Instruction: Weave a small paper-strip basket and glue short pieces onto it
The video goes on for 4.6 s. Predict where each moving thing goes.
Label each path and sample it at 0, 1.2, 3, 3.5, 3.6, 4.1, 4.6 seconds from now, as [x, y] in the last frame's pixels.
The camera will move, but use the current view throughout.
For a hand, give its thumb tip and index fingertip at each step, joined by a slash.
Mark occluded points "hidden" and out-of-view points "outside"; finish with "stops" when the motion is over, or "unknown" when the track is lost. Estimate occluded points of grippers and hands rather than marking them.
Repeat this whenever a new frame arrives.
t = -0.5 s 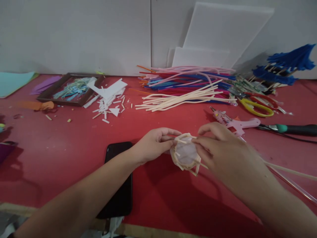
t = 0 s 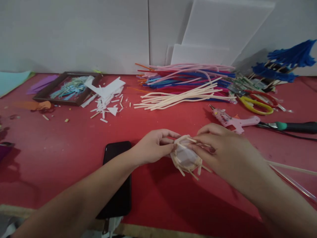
small woven paper-strip basket with a long trailing strip: [186, 154] [177, 124] [181, 135] [182, 138] stops
pink hot glue gun: [234, 122] [234, 122] hidden [206, 140] [206, 140] [209, 139] [212, 140]
left hand: [181, 149]/[181, 140] [166, 126]/[165, 113] [169, 132]/[171, 123] [170, 132]/[173, 125] [170, 133]/[174, 125] [171, 133]/[176, 126] [175, 134]/[176, 126]
right hand: [193, 142]/[191, 147] [174, 170]/[163, 164] unknown

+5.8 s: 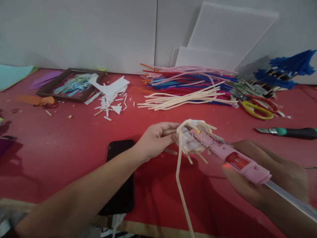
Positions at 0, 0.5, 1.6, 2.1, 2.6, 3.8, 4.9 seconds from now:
small woven paper-strip basket with a long trailing strip: [193, 136] [193, 136] [180, 128] [180, 128] [180, 129] [177, 121] [178, 131]
pink hot glue gun: [227, 154] [229, 154] hidden hidden [242, 134] [246, 137] [246, 137]
left hand: [185, 136]/[186, 126] [183, 136]/[187, 127] [170, 126]/[174, 121] [169, 126]/[174, 122] [171, 127]/[174, 122] [169, 127]/[172, 115] [173, 130]/[178, 123]

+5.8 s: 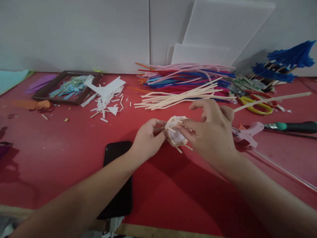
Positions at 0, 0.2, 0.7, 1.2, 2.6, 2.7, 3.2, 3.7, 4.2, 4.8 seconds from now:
small woven paper-strip basket with a long trailing strip: [177, 131] [178, 131] [180, 133] [182, 134] [179, 135] [180, 135] [181, 138] [185, 141] [188, 143] [191, 153]
left hand: [167, 131]/[167, 126] [170, 131]/[168, 127] [176, 136]/[181, 129] [176, 137]/[180, 129] [170, 133]/[173, 126] [170, 133]/[172, 127] [171, 136]/[173, 129] [177, 139]/[178, 132] [179, 141]/[180, 133] [181, 145]/[185, 141]
right hand: [179, 121]/[183, 129] [180, 120]/[182, 127] [180, 122]/[184, 127] [183, 122]/[183, 117] [192, 129]/[190, 129] [195, 133]/[194, 136] [195, 125]/[198, 130] [188, 129]/[194, 130] [187, 130]/[192, 122] [205, 107]/[210, 111]

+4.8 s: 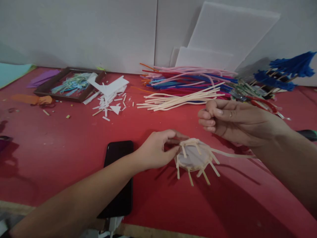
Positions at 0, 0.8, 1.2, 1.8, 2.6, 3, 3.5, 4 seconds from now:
small woven paper-strip basket with a long trailing strip: [193, 155] [194, 160] [193, 161] [194, 161] [194, 160] [193, 164] [194, 165] [194, 167]
left hand: [183, 148]/[187, 143] [184, 152]/[189, 147] [185, 151]/[189, 147] [183, 151]/[191, 149] [183, 150]/[193, 146] [184, 152]/[193, 148] [185, 154]/[194, 149] [184, 155]/[191, 152]
right hand: [211, 111]/[214, 115] [214, 105]/[214, 110] [214, 108]/[223, 118] [205, 101]/[219, 123] [212, 141]/[206, 156] [250, 134]/[248, 149] [204, 155]/[203, 162] [189, 100]/[207, 119]

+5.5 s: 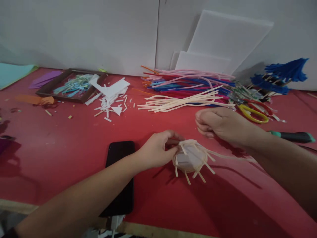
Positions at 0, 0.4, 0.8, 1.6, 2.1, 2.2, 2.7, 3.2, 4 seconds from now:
small woven paper-strip basket with a long trailing strip: [190, 157] [191, 159] [191, 161] [191, 162] [190, 163] [190, 163] [190, 163] [189, 164] [187, 152]
right hand: [190, 116]/[209, 127] [185, 121]/[190, 124] [192, 132]/[192, 134] [190, 133]/[189, 132] [178, 100]/[172, 100] [178, 106]/[174, 108] [163, 93]/[159, 94] [138, 75]/[125, 60] [201, 148]/[195, 141]

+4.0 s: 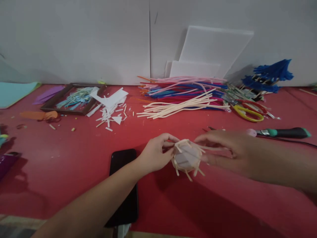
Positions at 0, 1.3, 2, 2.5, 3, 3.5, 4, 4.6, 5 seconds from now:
small woven paper-strip basket with a long trailing strip: [187, 156] [188, 160] [189, 164] [187, 170] [190, 189] [192, 194] [191, 198] [189, 169] [189, 171]
left hand: [179, 150]/[179, 146] [182, 154]/[180, 149] [182, 160]/[183, 153] [181, 157]/[179, 154] [181, 178]/[181, 169] [186, 179]/[185, 177] [189, 182]/[182, 179] [184, 155]/[181, 156] [191, 159]/[182, 158]
right hand: [199, 152]/[193, 145] [188, 145]/[185, 147] [192, 148]/[186, 150] [188, 154]/[183, 157] [192, 180]/[178, 168] [195, 174]/[189, 176] [193, 176]/[191, 178] [193, 156]/[187, 151] [195, 161]/[187, 154]

